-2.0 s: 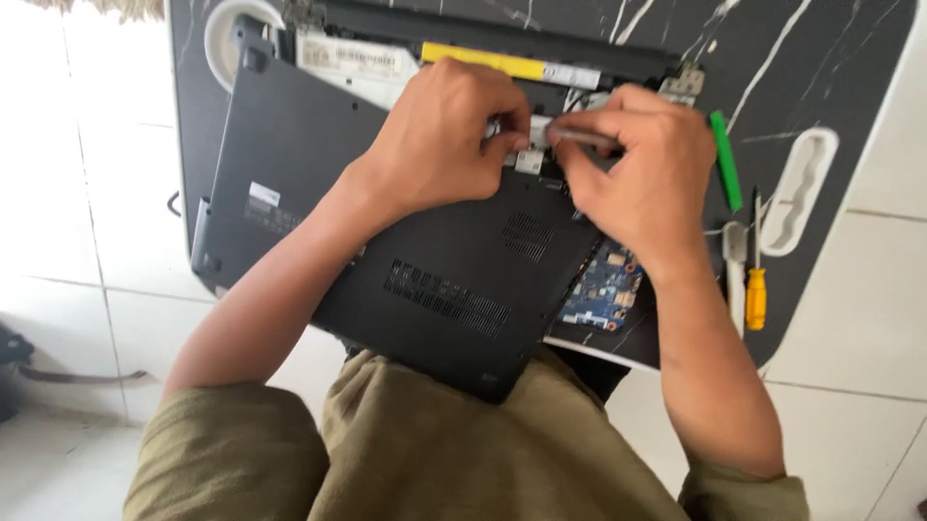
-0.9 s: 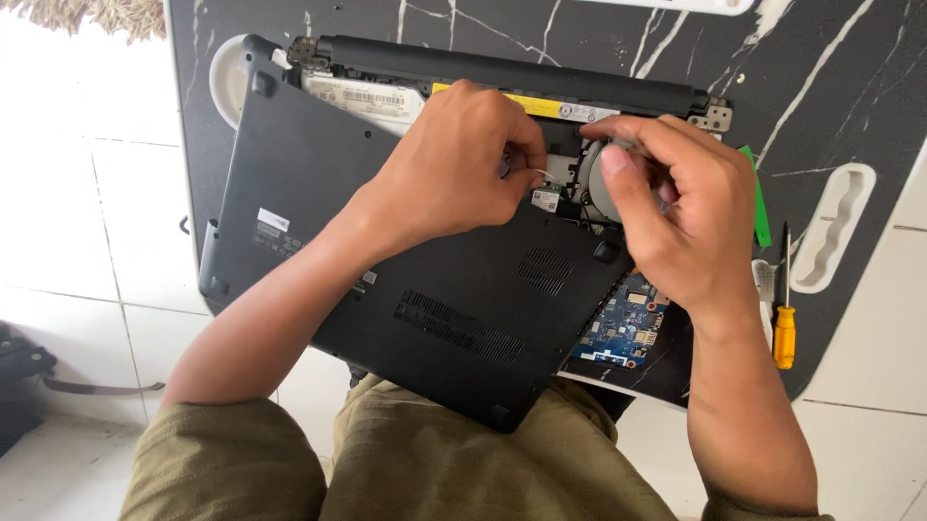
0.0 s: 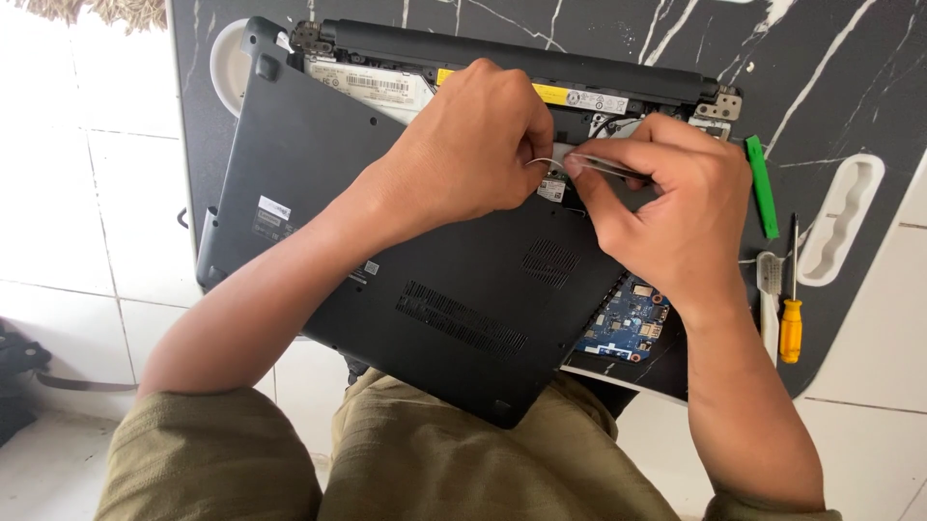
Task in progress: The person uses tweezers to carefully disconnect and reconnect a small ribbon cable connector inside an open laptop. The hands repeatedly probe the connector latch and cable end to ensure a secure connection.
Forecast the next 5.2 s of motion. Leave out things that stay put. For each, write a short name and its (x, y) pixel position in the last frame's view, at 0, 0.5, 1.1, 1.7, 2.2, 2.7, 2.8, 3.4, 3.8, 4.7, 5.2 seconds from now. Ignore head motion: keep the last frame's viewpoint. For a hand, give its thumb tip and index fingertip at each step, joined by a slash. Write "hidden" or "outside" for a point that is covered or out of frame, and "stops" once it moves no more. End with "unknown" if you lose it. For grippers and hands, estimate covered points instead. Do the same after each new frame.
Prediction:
metal tweezers: (611, 168) (610, 165) (638, 160) (622, 178) (618, 180) (619, 181) (619, 183) (611, 195) (611, 195) (613, 185) (607, 190)
left hand: (519, 161)/(522, 175) (526, 158)/(530, 170) (543, 166)/(532, 169) (527, 156)/(520, 178) (524, 156)/(525, 176) (526, 154)/(524, 175) (531, 154)/(525, 176) (528, 156)/(530, 167) (531, 163)/(528, 168) stops
right hand: (572, 152)/(574, 153) (575, 155)/(573, 154) (612, 149)/(603, 145) (593, 173)/(583, 166) (591, 174)/(577, 168) (591, 173)/(575, 173) (587, 170)/(576, 173) (593, 168)/(572, 180) stops

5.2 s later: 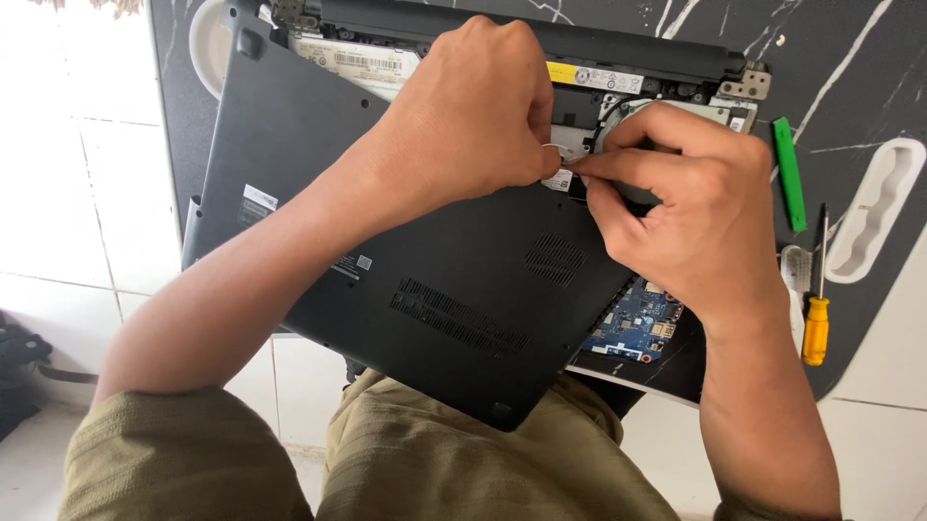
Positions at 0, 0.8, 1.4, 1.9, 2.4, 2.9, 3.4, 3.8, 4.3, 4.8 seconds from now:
metal tweezers: (611, 179) (613, 179) (614, 178) (609, 177) (614, 177) (647, 184) (625, 185) (614, 183) stops
left hand: (534, 155)/(520, 160) (531, 160)/(524, 152) (532, 163)/(529, 149) (528, 158)/(525, 143) (531, 157)/(520, 147) (532, 159)/(524, 147) (537, 150)/(511, 140) (528, 154)/(516, 140) (527, 157)/(526, 154) (524, 153)/(533, 154)
right hand: (596, 159)/(571, 166) (594, 163)/(571, 168) (590, 156)/(574, 162) (587, 157)/(572, 159) (588, 165)/(574, 160) (614, 179)/(610, 168) (583, 150)/(586, 159) (585, 146)/(586, 161) (597, 152)/(580, 171) (588, 147)/(582, 165)

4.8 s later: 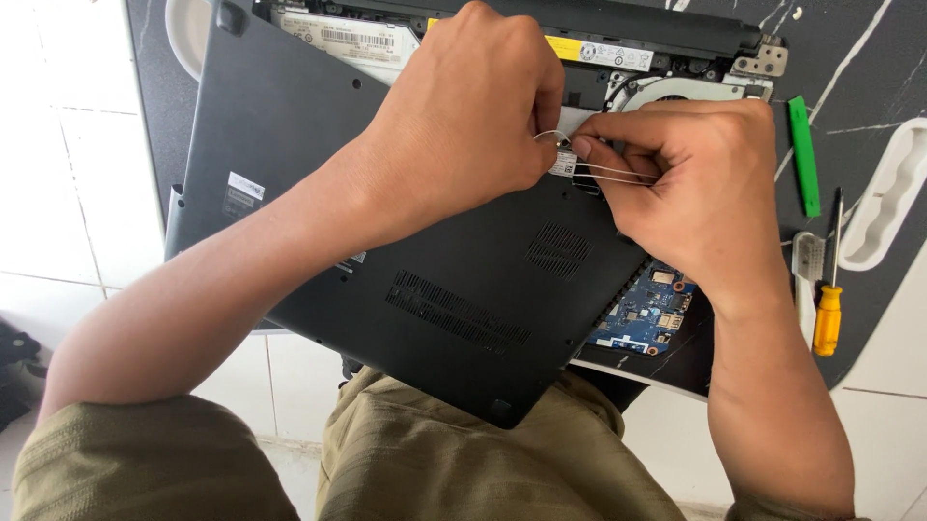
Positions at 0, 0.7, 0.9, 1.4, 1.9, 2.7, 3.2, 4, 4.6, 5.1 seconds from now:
metal tweezers: (614, 174) (611, 175) (628, 154) (665, 143) (648, 154) stops
thin white cable: (552, 132) (558, 137) (563, 142) (567, 142) stops
left hand: (522, 139)/(531, 141) (521, 124)/(519, 144) (514, 139)/(513, 146) (519, 141)/(513, 148) (523, 143)/(518, 147) (521, 134)/(516, 144) (519, 131)/(509, 145) (521, 137)/(519, 149) (516, 138)/(519, 146) (519, 135)/(512, 137)
right hand: (589, 133)/(582, 151) (589, 135)/(582, 153) (594, 142)/(580, 137) (614, 129)/(608, 124) (595, 137)/(588, 136) stops

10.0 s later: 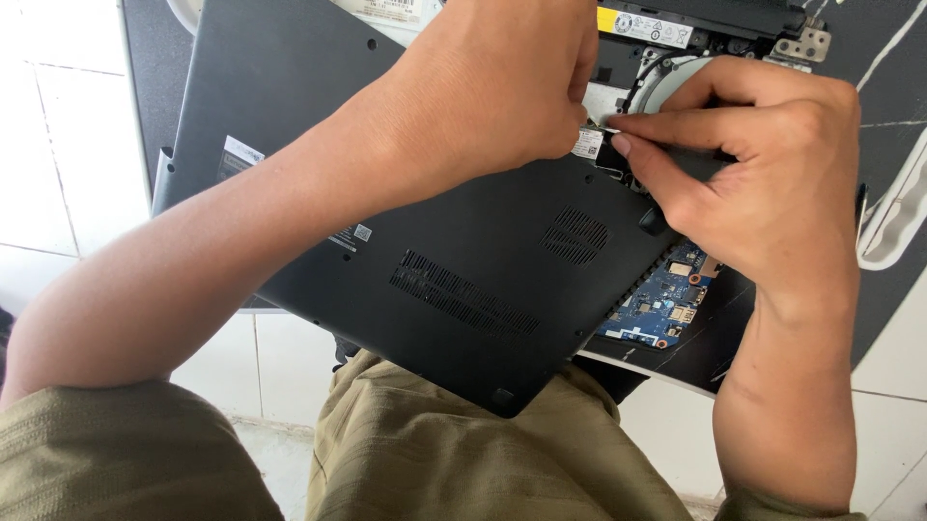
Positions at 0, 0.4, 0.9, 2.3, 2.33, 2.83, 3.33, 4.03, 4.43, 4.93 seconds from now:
left hand: (541, 109)/(544, 113) (560, 103)/(539, 113) (543, 113)/(524, 113) (540, 108)/(542, 105) (536, 108)/(536, 110) (532, 93)/(534, 118) (526, 105)/(517, 90) unknown

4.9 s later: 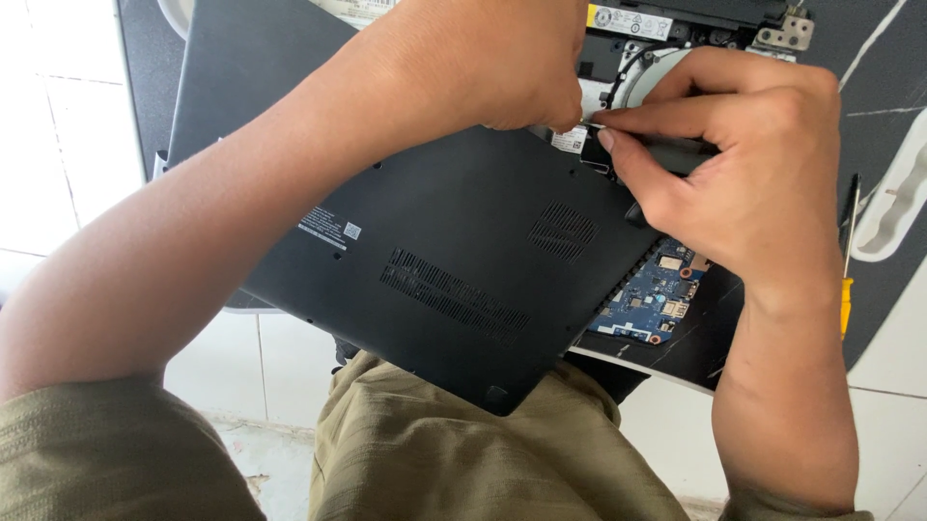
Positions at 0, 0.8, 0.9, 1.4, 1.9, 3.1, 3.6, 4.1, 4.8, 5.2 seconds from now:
metal tweezers: (658, 139) (657, 140) (657, 141) (645, 146) (640, 147) (655, 110) (632, 120) (635, 115) (638, 122) (634, 123)
thin white cable: (587, 123) (589, 124) (590, 125) (587, 120) (583, 114) (580, 118) (578, 107) stops
left hand: (537, 89)/(515, 81) (537, 87)/(519, 80) (536, 86)/(521, 73) (524, 94)/(517, 80) (542, 92)/(530, 88) (547, 99)/(529, 97) (550, 103)/(529, 105) (543, 99)/(538, 105) stops
right hand: (609, 117)/(598, 120) (609, 116)/(602, 120) (608, 117)/(602, 119) (605, 113)/(594, 117) (607, 111)/(591, 117) (622, 92)/(615, 90) (600, 105)/(599, 90) (608, 103)/(602, 93) (601, 106)/(607, 104) (600, 108)/(605, 104)

